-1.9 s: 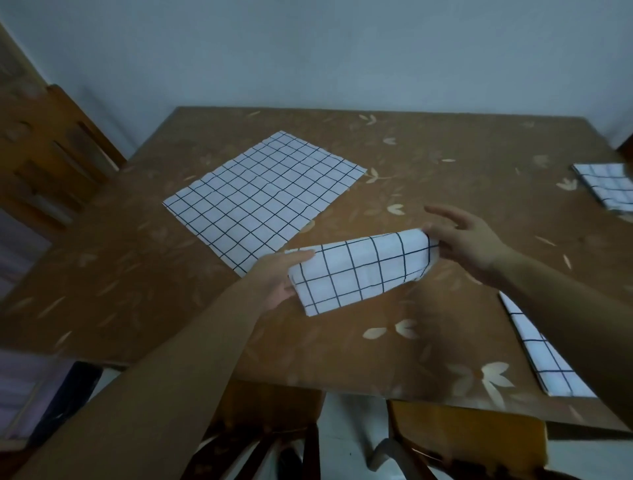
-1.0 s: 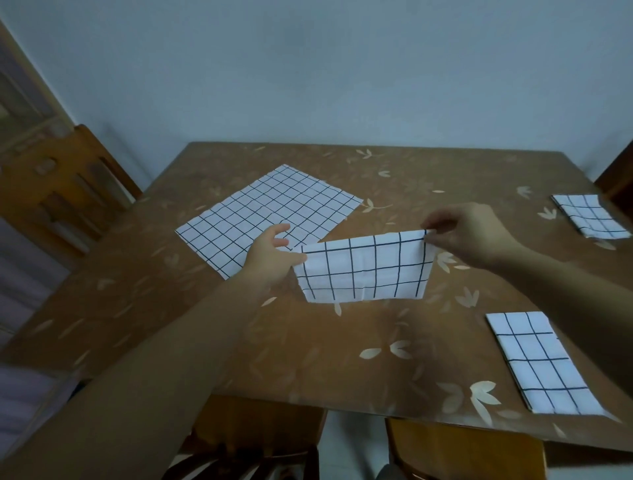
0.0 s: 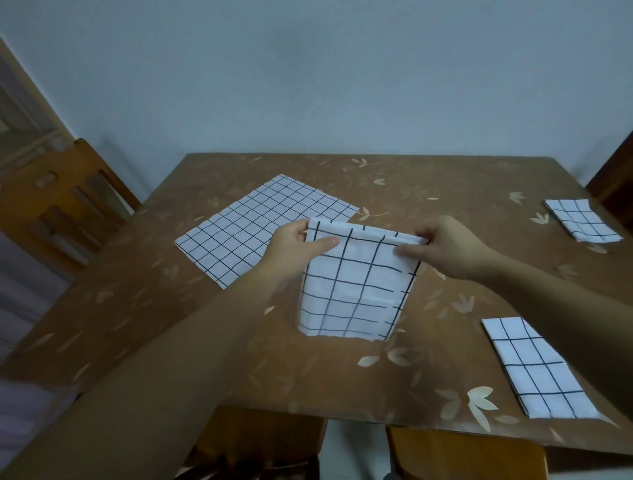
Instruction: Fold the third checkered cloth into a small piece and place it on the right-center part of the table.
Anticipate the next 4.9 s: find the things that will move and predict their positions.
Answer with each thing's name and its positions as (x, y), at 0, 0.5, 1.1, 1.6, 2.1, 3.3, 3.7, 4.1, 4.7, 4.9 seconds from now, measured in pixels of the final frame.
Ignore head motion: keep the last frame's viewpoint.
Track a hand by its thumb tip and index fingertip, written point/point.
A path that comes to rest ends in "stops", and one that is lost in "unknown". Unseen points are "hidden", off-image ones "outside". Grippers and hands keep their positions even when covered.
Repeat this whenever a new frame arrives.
white checkered cloth: (357, 281) (359, 285) (379, 260) (351, 295) (349, 285) (372, 296) (373, 301) (339, 311) (273, 335) (251, 375)
left hand: (336, 240)/(333, 234) (338, 247)/(332, 245) (329, 239)/(335, 243) (310, 275)/(308, 275) (310, 277)/(307, 249) (335, 265)/(345, 269) (333, 259)/(338, 271) (312, 249)/(300, 270) (227, 331)/(225, 304) (205, 375)/(212, 333)
right hand: (398, 249)/(428, 254) (396, 245)/(407, 253) (413, 188)/(393, 197) (374, 280)/(372, 278) (383, 270)/(384, 254) (359, 250)/(357, 254) (361, 259)/(368, 283) (358, 288)/(360, 305) (305, 322)/(307, 326) (285, 366)/(282, 366)

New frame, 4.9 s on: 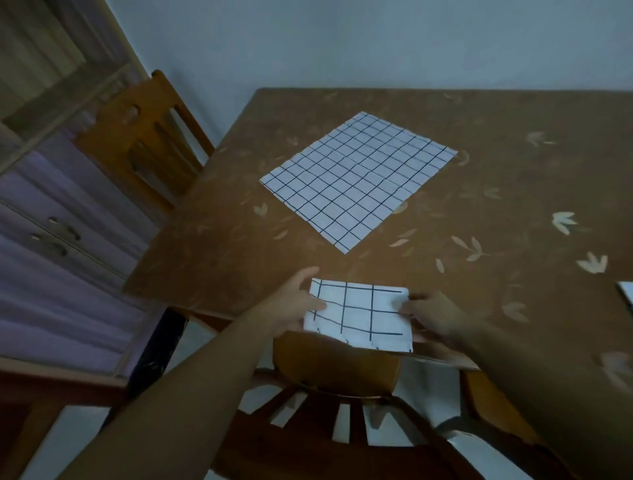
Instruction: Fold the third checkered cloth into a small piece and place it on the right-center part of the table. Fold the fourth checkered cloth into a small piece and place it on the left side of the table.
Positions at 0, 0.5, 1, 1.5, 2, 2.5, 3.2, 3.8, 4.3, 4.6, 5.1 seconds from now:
white checkered cloth: (358, 314) (345, 298) stops
white checkered cloth: (357, 178) (357, 178) (357, 178) (357, 178) (357, 178) (357, 178) (357, 178) (340, 181) (298, 193) (274, 193) (283, 192)
left hand: (323, 309)/(322, 271) (290, 272)/(292, 259) (225, 222)/(227, 202) (117, 198)/(129, 176) (161, 184)/(175, 164) (211, 165)/(227, 152) (267, 195)/(282, 177) (257, 206)/(270, 184) (205, 206)/(218, 191) (196, 199)/(212, 191) (207, 127)/(216, 126)
right hand: (400, 309)/(394, 308) (386, 279)/(395, 277) (306, 226)/(324, 201) (191, 212)/(230, 198) (220, 203)/(257, 195) (244, 194)/(277, 190) (291, 213)/(327, 206) (273, 219)/(314, 216) (249, 230)/(250, 229) (210, 202)/(213, 197) (209, 199)/(214, 228)

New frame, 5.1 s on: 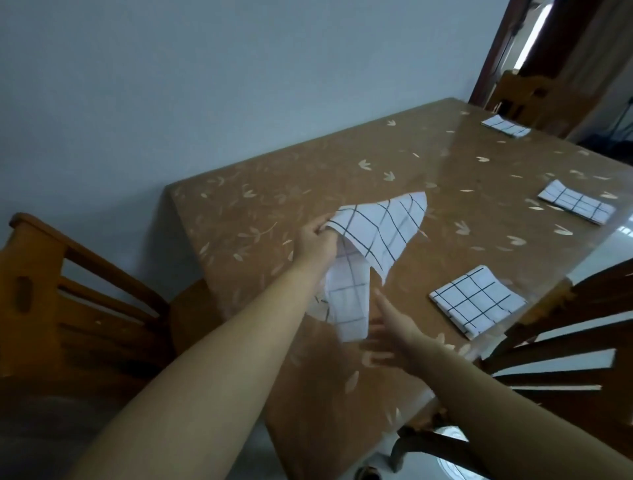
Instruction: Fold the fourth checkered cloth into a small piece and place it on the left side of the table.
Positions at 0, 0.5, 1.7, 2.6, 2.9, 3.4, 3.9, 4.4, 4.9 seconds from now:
white checkered cloth: (366, 252) (332, 271) (331, 288) (350, 284) (357, 277) (358, 280) (358, 278) (355, 272) (353, 274)
left hand: (338, 220)/(345, 215) (284, 269)/(274, 281) (287, 316)/(289, 318) (305, 277)/(303, 266) (293, 255)/(280, 247) (290, 264)/(278, 261) (293, 246)/(291, 232) (341, 268)/(339, 248) (341, 273)/(336, 250)
right hand: (371, 291)/(362, 325) (355, 275)/(363, 274) (329, 338)/(361, 298) (398, 284)/(399, 285) (408, 265)/(409, 265) (407, 272)/(410, 279) (412, 255)/(411, 253) (359, 266)/(370, 249) (352, 276)/(364, 254)

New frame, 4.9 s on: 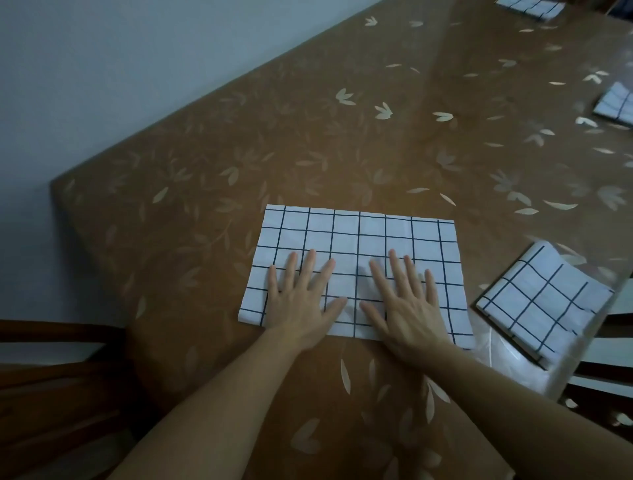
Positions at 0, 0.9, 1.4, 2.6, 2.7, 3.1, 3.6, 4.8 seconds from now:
white checkered cloth: (357, 274) (358, 287) (355, 215) (322, 257) (323, 256) (324, 291) (322, 313) (273, 307)
left hand: (343, 293)/(329, 254) (345, 316)/(352, 304) (279, 222)/(297, 218) (237, 230)/(235, 230) (235, 227)/(232, 228) (264, 226)/(263, 233) (280, 227)/(267, 219) (223, 226)/(214, 210)
right hand: (363, 301)/(373, 258) (388, 327)/(388, 317) (442, 199)/(466, 178) (418, 204)/(422, 187) (422, 207)/(424, 189) (389, 279)/(397, 248) (296, 250)/(297, 267) (350, 190)/(346, 198)

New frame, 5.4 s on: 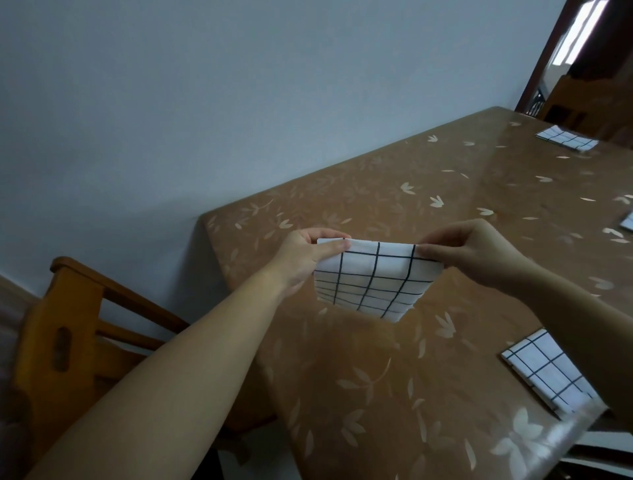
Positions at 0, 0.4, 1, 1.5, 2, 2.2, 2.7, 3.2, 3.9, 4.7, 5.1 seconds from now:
white checkered cloth: (374, 277) (376, 287) (386, 319) (382, 299) (370, 323) (381, 306) (383, 307) (392, 314) (396, 294) (401, 297) (399, 350)
left hand: (352, 244)/(352, 240) (353, 236)/(336, 247) (352, 288)/(337, 283) (343, 294)/(346, 282) (393, 287)/(384, 295) (378, 283)/(378, 280) (380, 264)/(386, 249) (378, 264)/(386, 247) (380, 269)/(384, 272) (367, 270)/(367, 245) (364, 363)/(354, 361)
right hand: (418, 249)/(414, 252) (432, 232)/(410, 262) (427, 287)/(448, 263) (430, 285)/(424, 275) (387, 275)/(383, 260) (403, 281)/(405, 270) (416, 270)/(429, 289) (417, 257)/(429, 283) (413, 251)/(411, 278) (416, 284)/(403, 283) (414, 349)/(420, 348)

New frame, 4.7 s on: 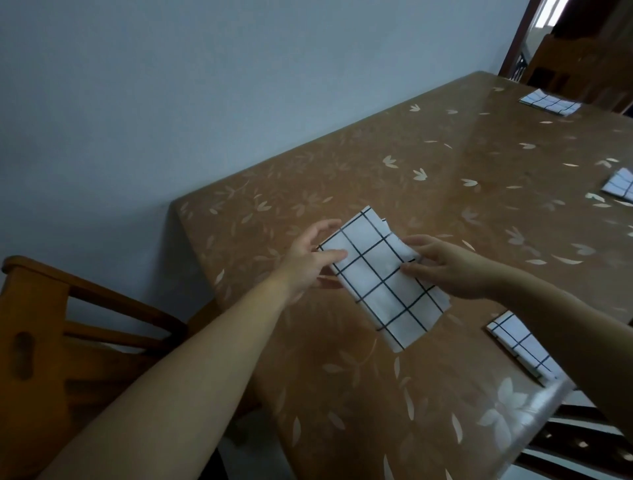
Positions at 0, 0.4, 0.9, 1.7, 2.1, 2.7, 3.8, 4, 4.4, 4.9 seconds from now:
white checkered cloth: (383, 278) (383, 330) (374, 336) (388, 338) (382, 348) (374, 332) (382, 326) (380, 323) (373, 338) (367, 319)
left hand: (346, 251)/(345, 225) (348, 347)/(339, 344) (342, 333)/(339, 327) (346, 306)/(342, 315) (347, 320)/(338, 334) (339, 312)/(330, 294) (344, 302)/(346, 298) (341, 280)/(346, 281) (356, 309)/(364, 305) (349, 315)/(353, 317)
right hand: (398, 263)/(384, 263) (399, 329)/(405, 327) (393, 334)/(391, 324) (402, 308)/(411, 311) (404, 317)/(411, 327) (401, 313)/(430, 289) (381, 314)/(377, 310) (376, 295)/(375, 302) (378, 281)/(385, 270) (384, 270)/(390, 280)

